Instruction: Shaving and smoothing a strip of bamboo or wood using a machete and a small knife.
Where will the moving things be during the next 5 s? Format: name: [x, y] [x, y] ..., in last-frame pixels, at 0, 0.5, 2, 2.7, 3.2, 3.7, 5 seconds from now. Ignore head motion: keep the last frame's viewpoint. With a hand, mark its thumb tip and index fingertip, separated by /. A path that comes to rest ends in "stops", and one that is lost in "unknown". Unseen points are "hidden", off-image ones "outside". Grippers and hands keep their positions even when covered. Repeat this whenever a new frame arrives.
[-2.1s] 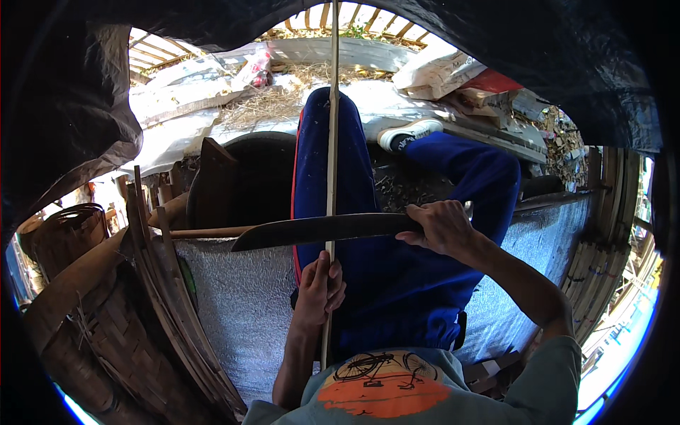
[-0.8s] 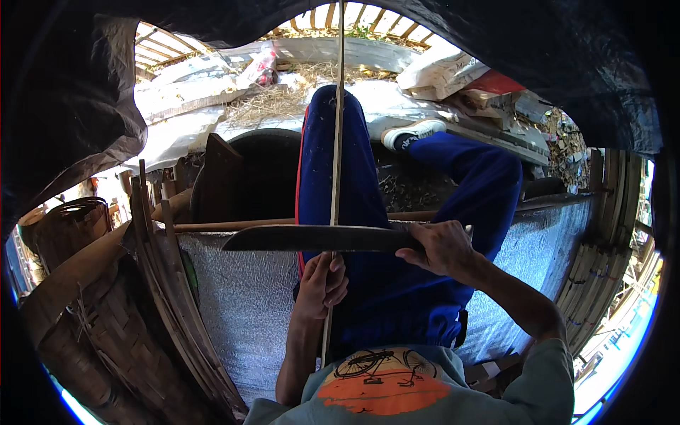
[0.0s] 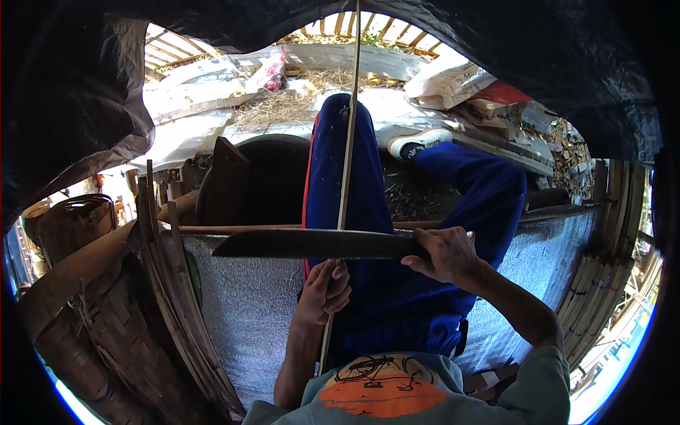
dark-bladed machete: [342, 244] [347, 236] [342, 204] [340, 221] [346, 204] [328, 237] [325, 196]
long thin bamboo strip: [345, 187] [344, 183] [341, 180] [334, 178] [341, 178] [338, 179] [331, 171]
left hand: [326, 254]/[337, 276] [324, 255]/[340, 273] [326, 251]/[341, 268] [332, 238]/[329, 250] [340, 240]/[338, 251] [340, 240]/[336, 254] [332, 234]/[333, 253]
right hand: [400, 256]/[408, 231] [400, 255]/[417, 232] [425, 259]/[425, 227] [439, 252]/[433, 226] [446, 226]/[442, 210] [448, 235]/[443, 216] [443, 214]/[442, 194]

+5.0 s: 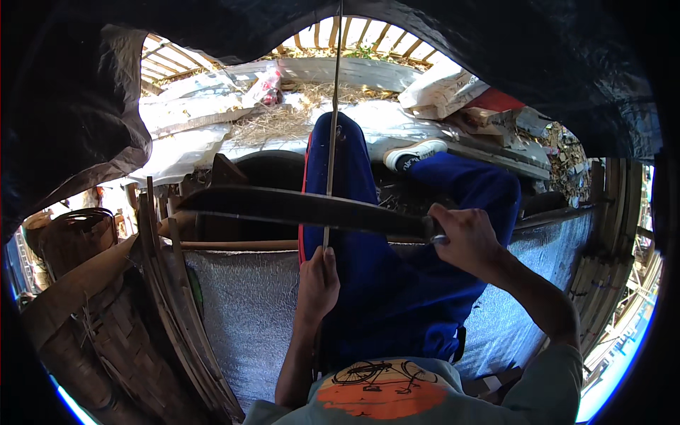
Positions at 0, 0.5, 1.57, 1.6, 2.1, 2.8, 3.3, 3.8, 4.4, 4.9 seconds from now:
dark-bladed machete: [324, 210] [334, 200] [329, 198] [327, 219] [350, 186] [342, 185] [348, 240] [356, 159] [356, 223] [351, 238]
right hand: [440, 226]/[438, 206] [436, 229]/[431, 212] [438, 226]/[435, 210] [439, 229]/[435, 214] [441, 211]/[435, 190] [414, 251]/[414, 222] [412, 258]/[415, 231] [410, 202]/[428, 190] [404, 233]/[425, 215] [404, 250]/[426, 236]

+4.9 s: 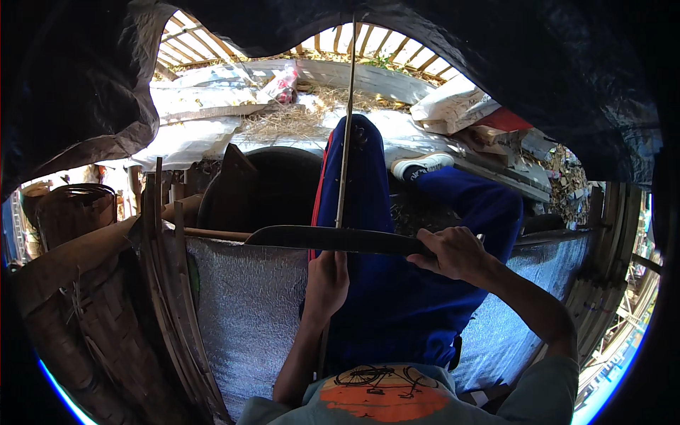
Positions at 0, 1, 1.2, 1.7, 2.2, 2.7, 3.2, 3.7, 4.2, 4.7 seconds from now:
dark-bladed machete: [359, 240] [389, 99] [367, 142] [385, 104] [375, 166] [413, 43] [371, 136] [371, 125] [383, 135] [373, 247]
long thin bamboo strip: [342, 193] [347, 190] [342, 185] [343, 203] [338, 216] [333, 221] [340, 192] [347, 202] [346, 217] [360, 217]
left hand: [343, 244]/[342, 266] [342, 261]/[341, 282] [335, 253]/[338, 275] [337, 283]/[336, 303] [320, 307]/[319, 317] [313, 312]/[315, 320] [337, 238]/[339, 256] [350, 251]/[351, 261] [331, 294]/[343, 299] [354, 281]/[348, 294]
right hand: [410, 255]/[431, 243] [429, 134]/[441, 130] [433, 183]/[445, 186] [427, 133]/[440, 136] [430, 181]/[440, 182] [432, 61]/[447, 74] [370, 183]/[378, 195] [346, 169]/[360, 175] [405, 178]/[405, 205] [431, 266]/[448, 255]

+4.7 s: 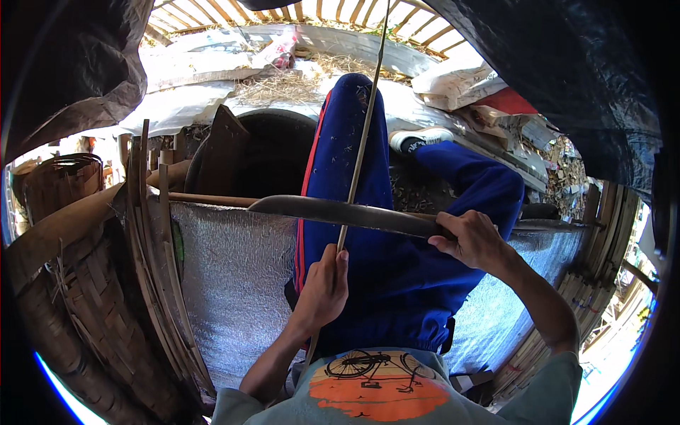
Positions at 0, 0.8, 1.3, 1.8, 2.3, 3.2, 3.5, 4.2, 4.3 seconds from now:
dark-bladed machete: [367, 217] [355, 222] [391, 125] [361, 199] [359, 234] [386, 149] [361, 211] [359, 225] [361, 220]
long thin bamboo strip: [355, 183] [352, 177] [357, 186] [356, 179] [356, 177] [375, 191] [362, 176] [349, 171] [348, 169]
left hand: [345, 252]/[339, 266] [339, 249]/[333, 263] [346, 266]/[339, 277] [345, 267]/[338, 280] [347, 258]/[339, 269] [354, 260]/[346, 272] [339, 251]/[344, 268] [336, 245]/[333, 222] [338, 243]/[332, 220]
right hand: [428, 241]/[445, 230] [418, 256]/[437, 248] [436, 187]/[450, 178] [428, 231]/[445, 217] [422, 258]/[440, 250] [419, 218]/[440, 214] [426, 256]/[444, 245] [410, 251]/[434, 236] [410, 247]/[434, 230]

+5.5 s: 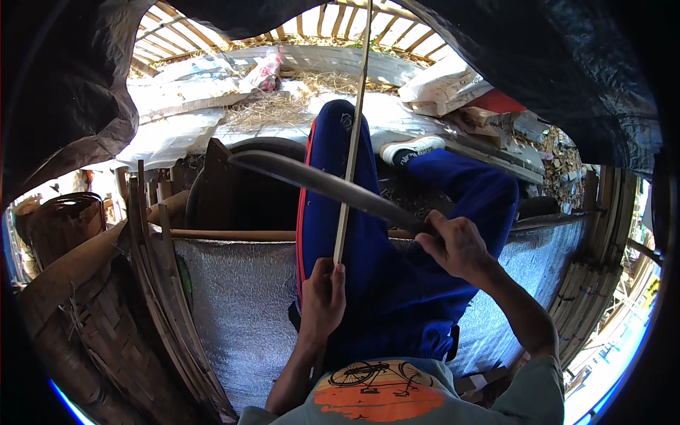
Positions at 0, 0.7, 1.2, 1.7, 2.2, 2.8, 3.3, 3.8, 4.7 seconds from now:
dark-bladed machete: [348, 193] [351, 208] [398, 77] [378, 97] [357, 115] [354, 109] [362, 134] [383, 67] [263, 4]
long thin bamboo strip: [347, 187] [348, 186] [341, 188] [318, 205] [320, 205] [314, 212] [321, 235] [285, 194] [248, 31]
left hand: [339, 265]/[340, 270] [338, 262]/[340, 269] [326, 280]/[327, 285] [267, 341]/[262, 339] [263, 327]/[263, 323] [252, 337]/[262, 349] [295, 281]/[287, 291] [271, 215]/[229, 228] [248, 38]/[289, 20]
right hand: [416, 234]/[432, 223] [419, 240]/[429, 231] [436, 139]/[445, 143] [405, 182]/[415, 181] [392, 187]/[400, 193] [375, 202]/[384, 187] [345, 220]/[358, 212] [380, 170]/[396, 147] [360, 91]/[370, 76]

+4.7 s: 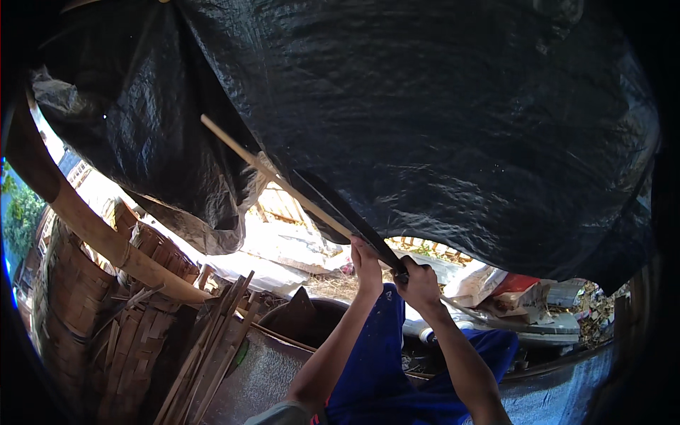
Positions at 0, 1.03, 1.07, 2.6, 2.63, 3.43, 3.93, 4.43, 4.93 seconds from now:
dark-bladed machete: [359, 223] [482, 250] [477, 257] [384, 324] [381, 328] [388, 338] [388, 342] [402, 302] [383, 352]
long thin bamboo strip: [351, 235] [313, 260] [317, 283] [361, 334] [361, 334] [370, 337] [367, 339] [367, 337] [369, 333]
left hand: [350, 239]/[369, 234] [267, 268]/[270, 293] [284, 296]/[284, 319] [359, 346]/[359, 350] [360, 347]/[359, 351] [367, 355]/[364, 360] [365, 347]/[364, 360] [365, 350]/[363, 359] [366, 355]/[364, 360]
right hand: [396, 275]/[402, 268] [466, 333]/[473, 325] [463, 336]/[470, 328] [428, 344]/[437, 348] [426, 347]/[435, 350] [424, 349]/[441, 334] [430, 368]/[443, 360] [439, 334]/[452, 337] [433, 364]/[444, 349]

